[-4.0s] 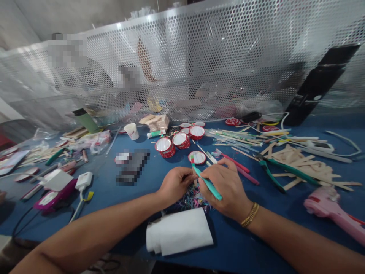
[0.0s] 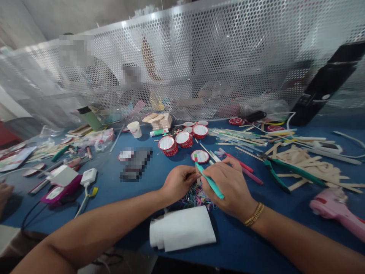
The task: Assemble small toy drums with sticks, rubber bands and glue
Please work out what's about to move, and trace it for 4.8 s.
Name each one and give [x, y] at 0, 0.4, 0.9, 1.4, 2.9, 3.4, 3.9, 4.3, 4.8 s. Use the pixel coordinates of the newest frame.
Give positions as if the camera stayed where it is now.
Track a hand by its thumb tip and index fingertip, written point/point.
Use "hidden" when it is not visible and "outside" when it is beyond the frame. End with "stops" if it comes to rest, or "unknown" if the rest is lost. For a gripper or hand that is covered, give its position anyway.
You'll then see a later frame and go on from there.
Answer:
teal marker pen: [210, 181] [209, 181] [212, 181] [213, 181] [210, 181] [211, 181] [214, 175] [207, 165] [200, 158]
small wooden stick with red and green stripes: [197, 167] [197, 167] [197, 168] [197, 167] [195, 166] [196, 165] [188, 155] [187, 150] [188, 147]
left hand: [201, 174]/[197, 184] [200, 175]/[196, 184] [200, 174]/[196, 184] [201, 175]/[198, 184] [200, 174]/[195, 184] [200, 174]/[196, 183] [192, 161]/[194, 166] [190, 153]/[190, 160] [190, 154]/[189, 161]
right hand: [205, 176]/[205, 178] [204, 176]/[205, 179] [205, 176]/[206, 178] [205, 176]/[206, 178] [205, 176]/[206, 181] [206, 176]/[205, 179] [207, 171]/[206, 171] [201, 161]/[201, 161] [195, 155]/[195, 154]

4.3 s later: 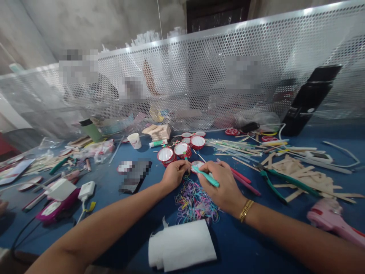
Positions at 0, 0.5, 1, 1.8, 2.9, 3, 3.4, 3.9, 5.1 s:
teal marker pen: [206, 177] [200, 170] [196, 170] [195, 170] [195, 171] [195, 171] stops
right hand: [201, 173]/[200, 173] [194, 167]/[194, 166] [193, 169]/[191, 167] [192, 169]/[189, 167] [191, 170]/[189, 168] [192, 170]/[190, 168] [192, 170]/[190, 169] stops

